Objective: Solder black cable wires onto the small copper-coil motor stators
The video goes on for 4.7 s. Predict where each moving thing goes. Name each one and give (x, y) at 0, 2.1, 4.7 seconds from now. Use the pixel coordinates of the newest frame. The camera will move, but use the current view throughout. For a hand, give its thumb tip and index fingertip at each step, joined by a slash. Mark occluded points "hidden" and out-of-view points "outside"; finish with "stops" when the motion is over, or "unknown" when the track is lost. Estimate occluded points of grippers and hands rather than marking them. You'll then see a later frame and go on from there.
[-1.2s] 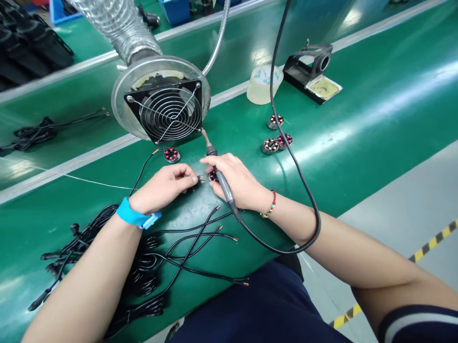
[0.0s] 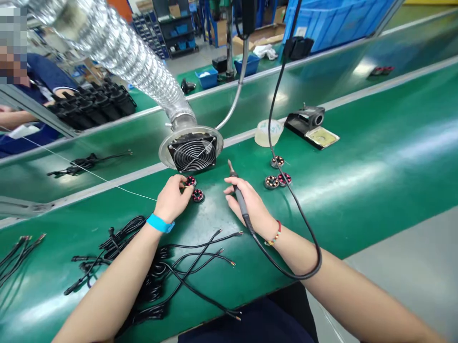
grey soldering iron: (240, 198) (253, 191) (246, 207)
red-coil stator: (190, 181) (68, 176) (68, 176)
red-coil stator: (198, 195) (73, 179) (73, 179)
pair of bundled black cables: (129, 232) (55, 158) (55, 158)
thin silver solder wire: (82, 169) outside hidden
left hand: (194, 187)/(190, 185) (85, 131)/(89, 150) unknown
right hand: (229, 196)/(223, 181) (241, 182)/(230, 174) (226, 197)/(225, 186)

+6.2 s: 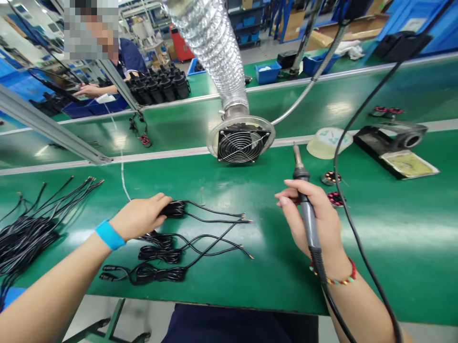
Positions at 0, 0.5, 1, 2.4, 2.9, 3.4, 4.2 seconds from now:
grey soldering iron: (308, 212) (337, 215) (318, 199) (256, 206) (255, 211) (259, 211) (264, 206)
copper-coil stator: hidden hidden (308, 196) (245, 202) (246, 200) (248, 199) (254, 196)
bundled black cable: (172, 209) (161, 205) (168, 202) (176, 200) (179, 200) (177, 201) (174, 200)
left hand: (162, 215)/(170, 204) (222, 213)/(221, 215) (239, 199)/(236, 208) (237, 198)/(233, 202) (246, 197)/(236, 202) (246, 196)/(236, 203) (237, 205)/(234, 208)
right hand: (283, 198)/(283, 183) (310, 193)/(298, 178) (311, 197)/(302, 185) (251, 211)/(244, 184) (244, 205)/(244, 186) (244, 204)/(250, 185) (260, 206)/(253, 182)

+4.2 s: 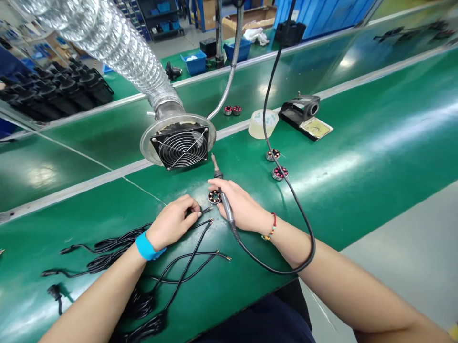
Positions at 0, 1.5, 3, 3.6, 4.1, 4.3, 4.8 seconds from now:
grey soldering iron: (225, 203) (226, 204) (261, 210) (259, 211) (260, 210) (258, 212) (242, 207)
left hand: (200, 212)/(198, 215) (197, 202)/(197, 220) stops
right hand: (223, 203)/(208, 182) (204, 203)/(209, 181) (222, 198)/(224, 204) (221, 200)/(225, 207) (223, 199)/(226, 206) (221, 200)/(225, 207) (212, 197)/(210, 187)

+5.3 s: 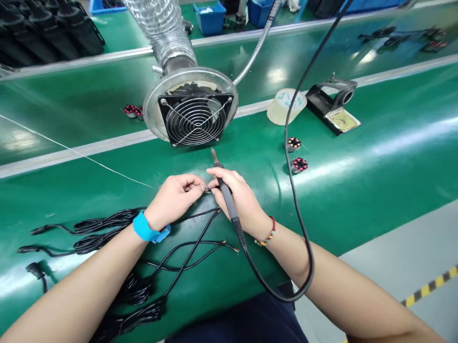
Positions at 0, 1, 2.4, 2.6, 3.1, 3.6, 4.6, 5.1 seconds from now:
grey soldering iron: (228, 198) (230, 200) (226, 192) (227, 192) (260, 195) (300, 201) (259, 200) (227, 195)
bundled black cable: (102, 223) (96, 227) (95, 224) (96, 225) (106, 222) (115, 219) (114, 220) (101, 222)
right hand: (215, 188)/(205, 172) (216, 192)/(207, 175) (216, 187)/(206, 173) (215, 184)/(206, 171) (231, 182)/(224, 167) (244, 186)/(245, 196) (226, 186)/(220, 167) (216, 188)/(207, 169)

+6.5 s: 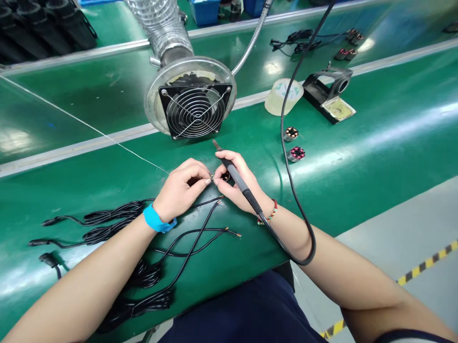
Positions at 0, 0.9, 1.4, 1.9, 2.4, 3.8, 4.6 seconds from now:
grey soldering iron: (238, 179) (232, 185) (238, 181) (289, 184) (282, 184) (231, 183) (226, 189)
copper-coil stator: (226, 177) hidden hidden (223, 174) (223, 174) (221, 174) (190, 159)
bundled black cable: (112, 214) (115, 213) (117, 212) (120, 210) (120, 211) (112, 214) (112, 218)
left hand: (208, 178)/(209, 184) (203, 184)/(208, 185) (204, 183)/(208, 185) (206, 182)/(209, 184) (205, 182)/(208, 183) (205, 175)/(202, 182) (217, 184)/(213, 194)
right hand: (217, 179)/(215, 156) (221, 181)/(208, 166) (222, 173)/(214, 157) (244, 172)/(243, 181) (244, 174)/(245, 183) (222, 181)/(212, 160) (218, 179)/(206, 166)

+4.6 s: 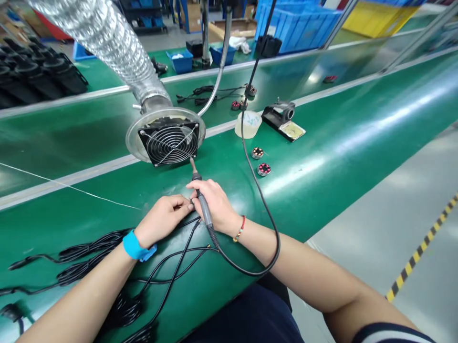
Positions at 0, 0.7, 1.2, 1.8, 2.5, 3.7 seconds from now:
grey soldering iron: (204, 207) (222, 199) (225, 205) (224, 200) (274, 177) (207, 210)
copper-coil stator: (170, 183) (148, 175) (144, 174) stops
red-coil stator: (264, 169) (264, 169) (264, 169) (264, 169) (263, 170) (196, 205)
bundled black cable: (89, 249) (46, 272) (56, 267) outside (14, 208) (14, 208)
bundled black cable: (82, 270) (82, 270) (82, 270) (82, 270) (73, 280) (85, 265)
left hand: (194, 203)/(192, 213) (125, 166)/(134, 171) (68, 191)/(73, 197) outside (179, 216)/(179, 222) (187, 201)/(183, 214)
right hand: (196, 199)/(184, 188) (212, 191)/(201, 174) (212, 196)/(201, 181) (207, 193)/(200, 181) (269, 172)/(261, 165) (194, 214)/(187, 195)

